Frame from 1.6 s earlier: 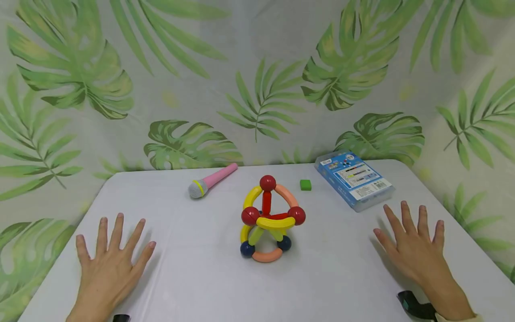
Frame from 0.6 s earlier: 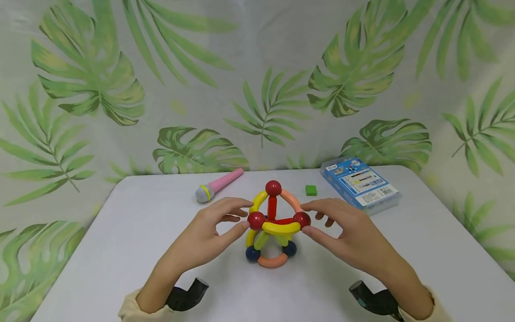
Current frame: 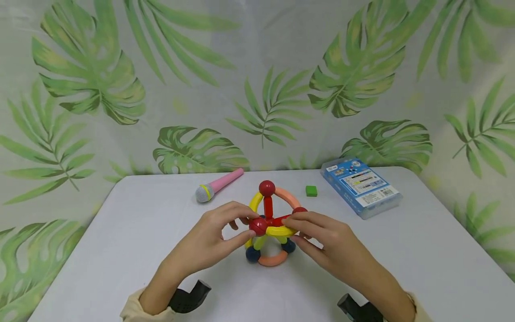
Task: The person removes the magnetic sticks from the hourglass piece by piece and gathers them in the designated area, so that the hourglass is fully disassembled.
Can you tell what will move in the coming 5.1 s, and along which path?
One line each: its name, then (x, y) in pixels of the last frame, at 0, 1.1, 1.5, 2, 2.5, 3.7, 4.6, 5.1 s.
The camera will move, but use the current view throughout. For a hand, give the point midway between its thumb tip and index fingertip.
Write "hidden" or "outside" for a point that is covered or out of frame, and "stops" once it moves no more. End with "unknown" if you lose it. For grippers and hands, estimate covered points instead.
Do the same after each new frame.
magnetic stick hourglass: (270, 229) (265, 232) (263, 233) (262, 233) (262, 233) (261, 234) (255, 230) (255, 229)
yellow curved magnetic stick: (280, 231) (290, 228) (289, 227) (290, 224) (297, 213) (317, 200) (300, 238) (301, 236)
red magnetic ball: (300, 213) (288, 202) (284, 200) (282, 199) (282, 199) (284, 201) (276, 198) (276, 196)
red magnetic ball: (258, 226) (272, 240) (273, 241) (275, 239) (274, 239) (275, 240) (267, 235) (266, 234)
peach curved magnetic stick: (287, 197) (267, 194) (261, 196) (260, 196) (259, 195) (261, 196) (254, 193) (254, 192)
yellow curved magnetic stick: (255, 202) (250, 229) (249, 232) (249, 232) (249, 231) (249, 232) (242, 228) (242, 227)
left hand: (262, 227) (255, 201) (251, 207) (249, 208) (249, 208) (248, 207) (240, 204) (240, 202)
right hand: (291, 233) (293, 230) (287, 237) (288, 233) (302, 219) (329, 201) (309, 242) (295, 235)

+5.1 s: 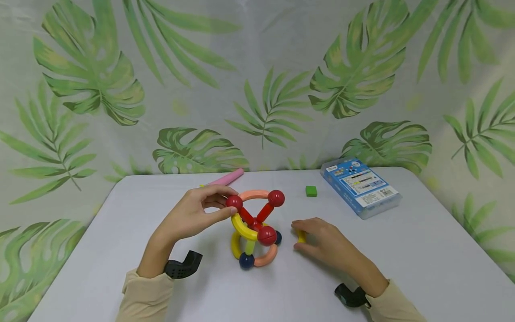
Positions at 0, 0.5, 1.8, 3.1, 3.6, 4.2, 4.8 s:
red magnetic ball: (276, 198) (277, 199) (277, 200) (291, 201) (301, 202) (301, 208) (302, 209)
right hand: (295, 236) (304, 238) (284, 202) (291, 203) (301, 202) (304, 208) (309, 200)

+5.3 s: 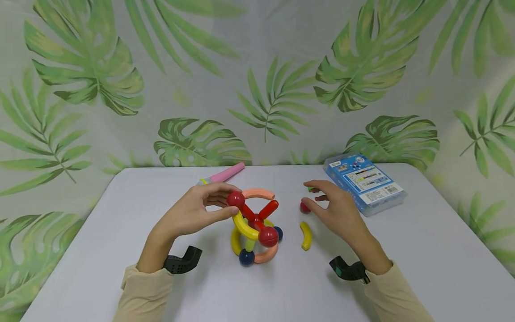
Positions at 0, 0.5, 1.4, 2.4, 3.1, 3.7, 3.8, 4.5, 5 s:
red magnetic ball: (268, 236) (269, 237) (269, 237) (263, 241) (272, 231) (299, 198) (304, 192) (321, 199) (321, 201)
right hand: (308, 194) (311, 203) (311, 194) (263, 242) (271, 233) (299, 200) (304, 194) (323, 199) (323, 200)

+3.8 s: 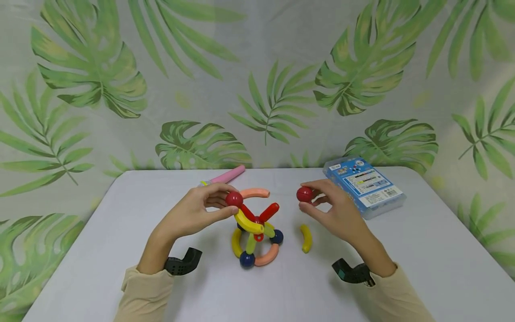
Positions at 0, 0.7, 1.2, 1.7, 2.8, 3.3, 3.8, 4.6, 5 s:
red magnetic ball: (304, 194) (321, 201) (321, 204) stops
right hand: (304, 196) (323, 201) (323, 202) (320, 204) (279, 210) (278, 220) (286, 217) (273, 223) (272, 218)

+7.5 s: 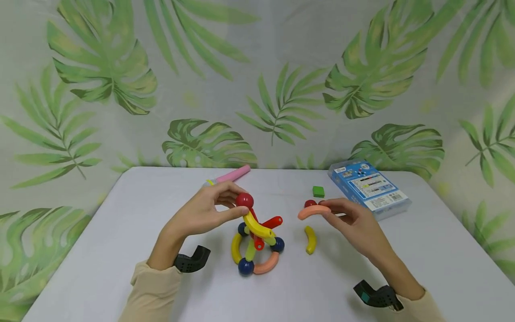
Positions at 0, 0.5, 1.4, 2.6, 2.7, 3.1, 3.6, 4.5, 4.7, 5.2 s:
peach curved magnetic stick: (314, 210) (332, 224) (322, 239) hidden hidden hidden hidden (320, 241) stops
yellow curved magnetic stick: (257, 227) (256, 227) (257, 227) (265, 222) (264, 226) (265, 228) (275, 229) (323, 217) (330, 220) (336, 233)
right hand: (323, 207) (342, 226) (328, 237) (278, 227) (275, 230) (275, 234) (287, 232) (328, 208) (331, 209) (333, 219)

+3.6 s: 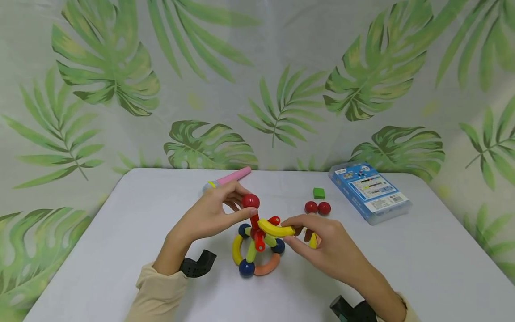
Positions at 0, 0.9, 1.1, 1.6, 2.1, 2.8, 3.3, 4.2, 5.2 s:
magnetic stick hourglass: (258, 236) (258, 236) (258, 236) (258, 237) (258, 237) (258, 237) (258, 237) (265, 239) (269, 244)
yellow curved magnetic stick: (276, 230) (324, 218) (330, 222) (337, 235) (333, 242) (328, 243) (328, 244) hidden hidden
left hand: (258, 207) (257, 208) (257, 208) (257, 207) (257, 208) (257, 208) (259, 206) (272, 209) (274, 234)
right hand: (288, 233) (329, 210) (331, 210) (333, 221) (331, 229) (328, 235) (328, 231) (285, 228) (277, 214)

